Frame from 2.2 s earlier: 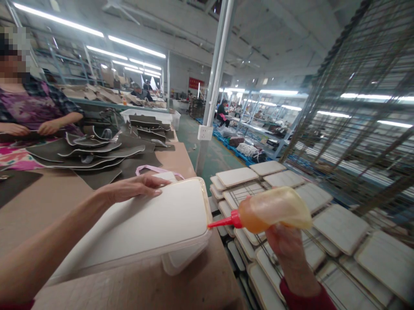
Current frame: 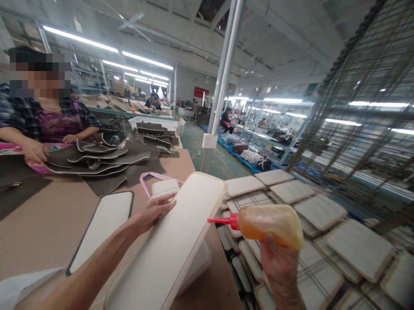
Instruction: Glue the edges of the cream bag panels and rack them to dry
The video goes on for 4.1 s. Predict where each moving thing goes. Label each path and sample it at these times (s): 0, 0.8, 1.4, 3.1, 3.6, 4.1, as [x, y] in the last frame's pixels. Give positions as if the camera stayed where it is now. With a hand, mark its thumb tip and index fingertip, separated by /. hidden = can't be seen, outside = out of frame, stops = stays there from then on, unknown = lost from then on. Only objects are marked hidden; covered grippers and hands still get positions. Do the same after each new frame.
glue squeeze bottle with red nozzle: [268, 224] [264, 230] [262, 234] hidden [230, 250] [232, 240]
cream bag panel: [173, 241] [176, 238] [182, 228] [191, 237] [188, 230] [188, 229]
left hand: [182, 203]/[184, 194] [188, 194]/[188, 187] [188, 186]/[189, 181] [200, 204]/[200, 198] [189, 204]/[197, 192] [188, 203]/[195, 191]
right hand: [264, 229]/[274, 218] [261, 236]/[271, 222] [257, 243]/[266, 224] unknown

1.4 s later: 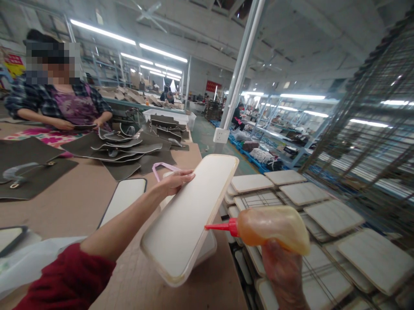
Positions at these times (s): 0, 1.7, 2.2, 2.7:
glue squeeze bottle with red nozzle: [270, 227] hidden [237, 239] [239, 231]
cream bag panel: [192, 214] [200, 223] [197, 217] [197, 216]
left hand: [200, 176]/[200, 173] [210, 194]/[210, 189] [199, 193]/[207, 183] [199, 192]/[205, 182]

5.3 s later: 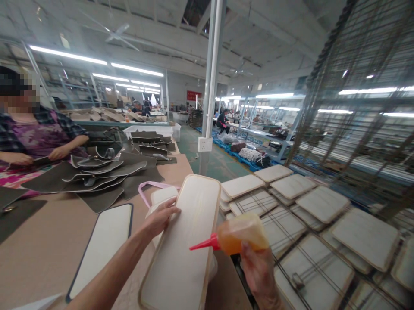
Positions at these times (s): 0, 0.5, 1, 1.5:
glue squeeze bottle with red nozzle: hidden [346, 263] outside hidden
cream bag panel: [184, 243] [204, 235] [275, 264] [282, 254]
left hand: [183, 212]/[187, 199] [203, 215]/[206, 201] [279, 239]/[279, 228] [282, 232]/[279, 219]

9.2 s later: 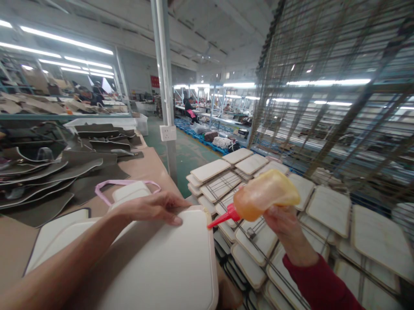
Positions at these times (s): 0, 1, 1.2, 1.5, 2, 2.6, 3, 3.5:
glue squeeze bottle with red nozzle: [263, 195] [257, 203] [257, 203] [260, 202] [260, 194] [255, 195] [252, 197] [248, 201]
cream bag panel: [155, 264] [140, 255] [140, 253] [145, 248] [160, 234] [164, 234] [161, 241] [159, 245]
left hand: [183, 227]/[198, 222] [170, 208]/[178, 208] [167, 206]/[174, 207] [167, 198]/[179, 192] [170, 195]/[179, 186] [170, 195]/[177, 187] [171, 194]/[178, 188] [174, 189]/[179, 185]
right hand: [267, 206]/[267, 187] [262, 217]/[258, 186] [261, 214]/[258, 188] [260, 211]/[262, 191] [257, 199]/[267, 191] [251, 200]/[260, 191] [249, 202]/[254, 196] [247, 208]/[251, 201]

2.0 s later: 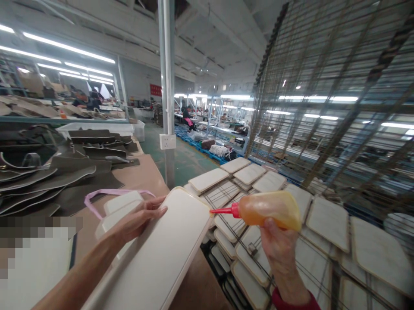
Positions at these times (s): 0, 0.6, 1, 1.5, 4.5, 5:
glue squeeze bottle with red nozzle: [267, 210] [262, 212] [259, 213] [256, 219] [258, 238] [256, 244]
cream bag panel: [158, 256] [162, 255] [160, 263] [157, 268] hidden hidden
right hand: [265, 216]/[274, 207] [259, 217]/[267, 207] [256, 219]/[261, 212] [256, 227]/[259, 219] [252, 246]/[260, 223] [249, 248]/[261, 237]

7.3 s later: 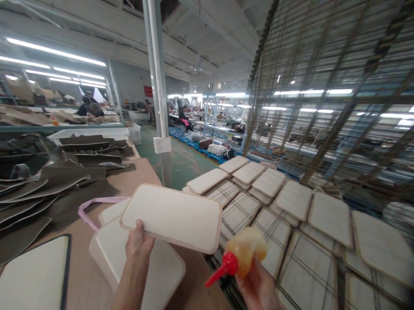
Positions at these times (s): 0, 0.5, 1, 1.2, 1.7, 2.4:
glue squeeze bottle with red nozzle: [244, 251] [229, 249] [218, 247] [217, 246] [254, 232] [268, 217]
cream bag panel: [173, 217] [171, 233] [167, 253] [165, 253] [161, 256] [150, 273]
left hand: [143, 220]/[140, 210] [136, 245]/[135, 229] [127, 250]/[104, 238] [174, 234]/[174, 215] [176, 233]/[181, 232] [173, 237]/[181, 239]
right hand: [253, 250]/[244, 246] [238, 248]/[232, 246] [225, 243]/[220, 242] [223, 243]/[218, 240] [259, 235]/[256, 230] [268, 225]/[270, 212]

